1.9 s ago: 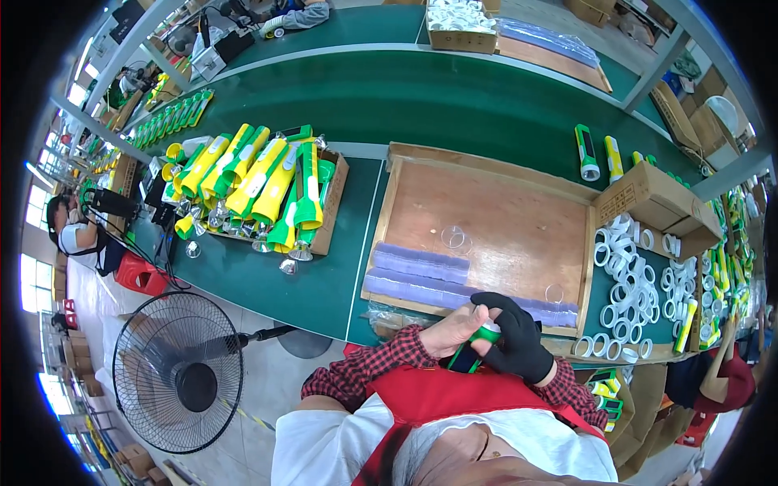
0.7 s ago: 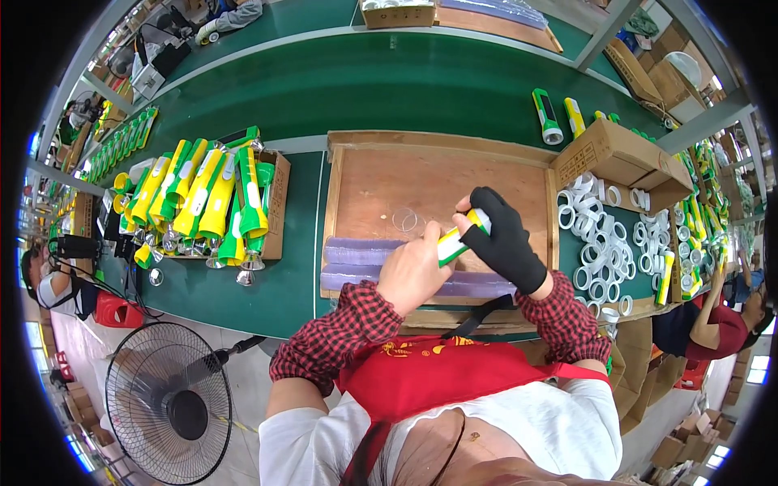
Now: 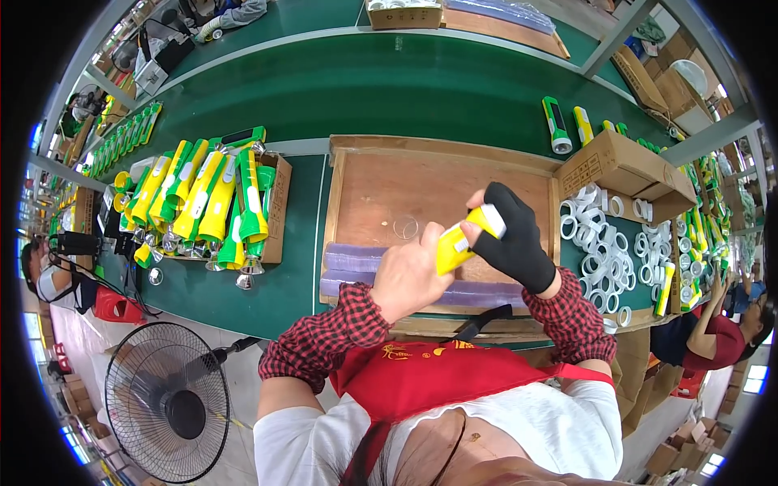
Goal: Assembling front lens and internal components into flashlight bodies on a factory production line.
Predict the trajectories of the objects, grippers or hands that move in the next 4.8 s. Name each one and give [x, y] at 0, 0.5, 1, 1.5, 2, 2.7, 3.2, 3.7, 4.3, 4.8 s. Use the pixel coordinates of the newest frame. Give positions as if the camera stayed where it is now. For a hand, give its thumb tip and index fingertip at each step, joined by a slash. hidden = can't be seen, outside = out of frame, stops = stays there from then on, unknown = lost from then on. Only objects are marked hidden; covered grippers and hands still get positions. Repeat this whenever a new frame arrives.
green and yellow flashlight: [457, 244] [458, 239] [469, 298] [459, 231] [443, 109] [510, 111] stops
green and yellow flashlight: [250, 194] [250, 194] [250, 194] [250, 194] [250, 194] [299, 190] [409, 286] [418, 319] [425, 319] [433, 322]
white plastic ring: [492, 219] [494, 211] [511, 256] [488, 203] [499, 170] [511, 130] stops
clear round lens: [413, 231] [413, 231] [413, 231] [413, 231] [413, 231] [413, 231] [413, 231] [417, 230] [435, 274] [442, 284]
left hand: [443, 268]/[433, 239] [451, 265]/[440, 235] [469, 338]/[477, 328] [465, 264]/[454, 249] [332, 194]/[334, 166] [315, 208]/[299, 165] [423, 252]/[420, 239] [425, 276]/[429, 269] [420, 266]/[439, 265] [450, 283]/[451, 275]
right hand: [464, 227]/[473, 207] [471, 218]/[474, 204] [526, 282]/[491, 259] [488, 185]/[469, 197] [482, 91]/[481, 91] [413, 156]/[413, 140] [447, 222]/[445, 217] [426, 234]/[418, 219] [447, 294]/[442, 279] [568, 241]/[570, 231]

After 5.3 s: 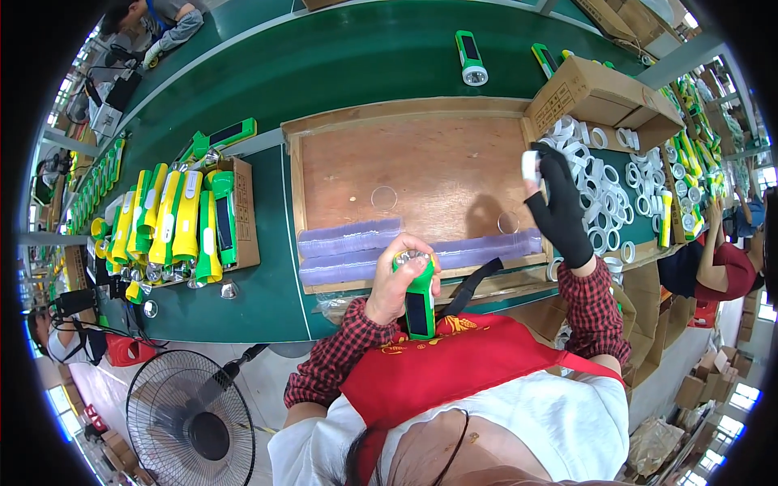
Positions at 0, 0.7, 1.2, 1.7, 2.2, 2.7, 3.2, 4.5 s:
green and yellow flashlight: [418, 296] [420, 311] [433, 260] [437, 225] [437, 222] [418, 170] [463, 50] [488, 57]
green and yellow flashlight: [225, 219] [225, 219] [225, 219] [225, 219] [225, 219] [225, 219] [228, 185] [406, 293]
white plastic ring: [531, 168] [423, 289] [452, 212] [463, 199] [463, 175] [443, 124] hidden [497, 77]
left hand: [423, 260]/[427, 251] [407, 268]/[449, 262] [458, 284]/[458, 266] [446, 252]/[436, 224] [450, 250]/[437, 232] [427, 206]/[406, 188] [240, 177]/[221, 182] [407, 242]/[414, 231]
right hand: [529, 184]/[534, 160] [425, 300]/[425, 278] [446, 229]/[452, 200] [440, 213]/[449, 192] [457, 177]/[443, 167] [453, 107]/[438, 123] [461, 75]/[469, 62] [410, 220]/[395, 209]

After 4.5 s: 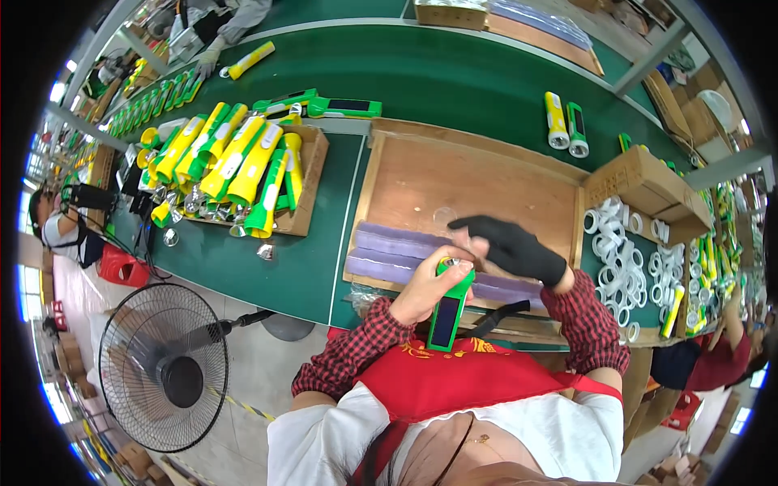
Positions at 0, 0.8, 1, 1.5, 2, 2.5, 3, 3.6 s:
green and yellow flashlight: [449, 307] [455, 314] [462, 318] [456, 318] [458, 325] [457, 329] [494, 307] [502, 289]
white plastic ring: hidden hidden hidden [604, 225] [510, 268] [474, 309] [534, 261] [542, 250]
clear round lens: [444, 217] [476, 270] [485, 275] [468, 282] [474, 291] hidden hidden hidden
left hand: [464, 263]/[469, 257] [469, 261]/[480, 265] [489, 276]/[493, 273] [479, 285]/[483, 282] [483, 295]/[487, 291] [460, 283]/[485, 299] [497, 333]/[502, 326] [501, 324]/[508, 307]
right hand: [472, 245]/[461, 232] [483, 292]/[480, 273] [497, 292]/[498, 273] [598, 239]/[603, 228] [513, 281]/[509, 257] [461, 320]/[472, 298] [521, 287]/[531, 251] [526, 270]/[532, 233]

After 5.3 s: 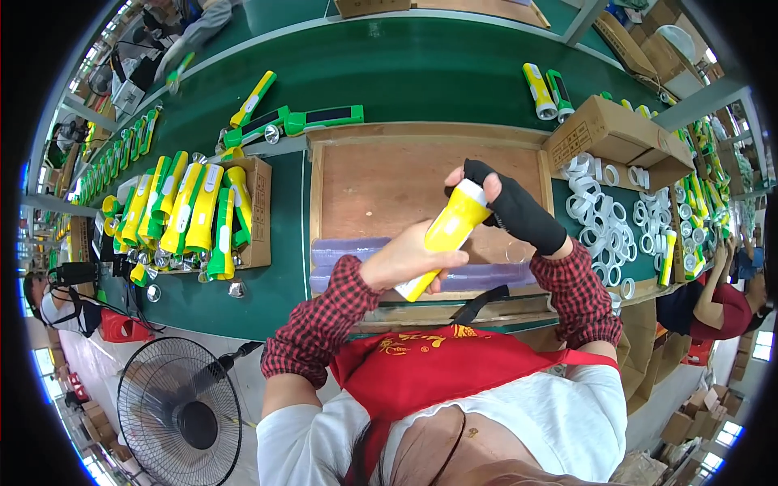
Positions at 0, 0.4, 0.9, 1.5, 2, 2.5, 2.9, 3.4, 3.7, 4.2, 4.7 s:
green and yellow flashlight: [445, 238] [446, 294] [438, 236] [446, 223] [441, 244] [443, 213] [444, 240] [441, 231] [440, 215] [437, 225] [443, 209]
white plastic ring: [475, 194] [474, 240] [468, 184] [474, 174] [472, 198] [468, 178] [467, 203] [476, 187] [463, 178] [457, 196] [463, 183]
left hand: [467, 261]/[458, 246] [445, 331]/[472, 319] [450, 246]/[452, 253] [455, 245]/[442, 220] [463, 267]/[452, 251] [446, 231]/[432, 209] [460, 265]/[445, 236] [465, 252]/[454, 239] [451, 233]/[432, 213] [440, 238]/[422, 218] [437, 224]/[422, 205]
right hand: [482, 176]/[459, 190] [489, 281]/[454, 252] [474, 157]/[444, 182] [474, 163]/[463, 176] [472, 165]/[437, 191] [466, 164]/[454, 177] [455, 173]/[437, 196] [473, 147]/[442, 179] [453, 150]/[446, 177] [449, 166]/[442, 185] [457, 160]/[451, 175]

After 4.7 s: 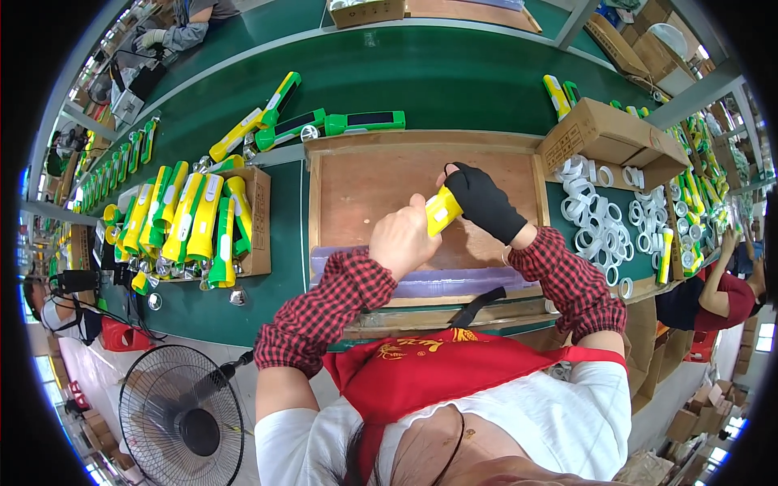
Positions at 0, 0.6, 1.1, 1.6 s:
green and yellow flashlight: [436, 216] [438, 247] [434, 230] [435, 220]
white plastic ring: [455, 191] [462, 207] [460, 204] [460, 194]
left hand: [431, 231]/[415, 213] [455, 277]/[444, 257] [435, 256]/[422, 231] [432, 236]/[414, 218]
right hand: [448, 168]/[443, 183] [455, 199]/[445, 209] [451, 177]/[439, 206] [453, 165]/[439, 197]

